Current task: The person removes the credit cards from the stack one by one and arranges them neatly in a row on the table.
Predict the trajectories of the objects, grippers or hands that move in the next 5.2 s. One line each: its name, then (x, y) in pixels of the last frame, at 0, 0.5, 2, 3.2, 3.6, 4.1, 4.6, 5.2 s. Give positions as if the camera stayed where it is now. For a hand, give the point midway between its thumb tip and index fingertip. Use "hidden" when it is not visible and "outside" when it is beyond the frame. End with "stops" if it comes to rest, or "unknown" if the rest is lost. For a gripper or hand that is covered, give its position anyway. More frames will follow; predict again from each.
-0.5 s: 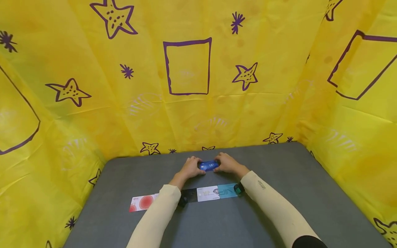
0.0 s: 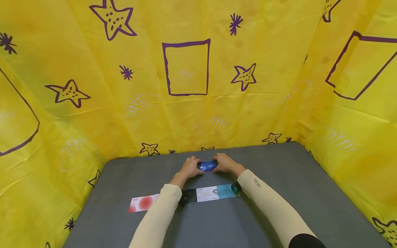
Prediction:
dark blue credit card: (207, 166) (207, 167) (208, 167) (215, 164) (218, 166) (224, 171) (231, 177) (238, 182)
left hand: (201, 169) (201, 169) (202, 170) (208, 167) (211, 169) (217, 174) (224, 181) (231, 186)
right hand: (210, 168) (210, 169) (210, 169) (216, 166) (219, 168) (226, 173) (234, 180) (241, 185)

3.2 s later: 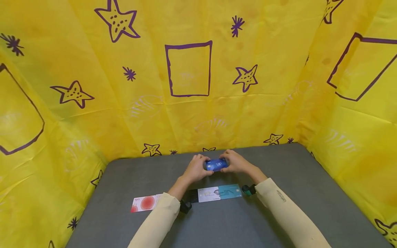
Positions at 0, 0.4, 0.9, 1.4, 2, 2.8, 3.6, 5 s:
dark blue credit card: (216, 165) (219, 167) (225, 171) (232, 178) (240, 182) (247, 186) stops
left hand: (210, 167) (213, 169) (219, 174) (226, 182) (233, 186) (240, 190) stops
right hand: (218, 167) (221, 169) (228, 174) (235, 181) (242, 185) (250, 189) stops

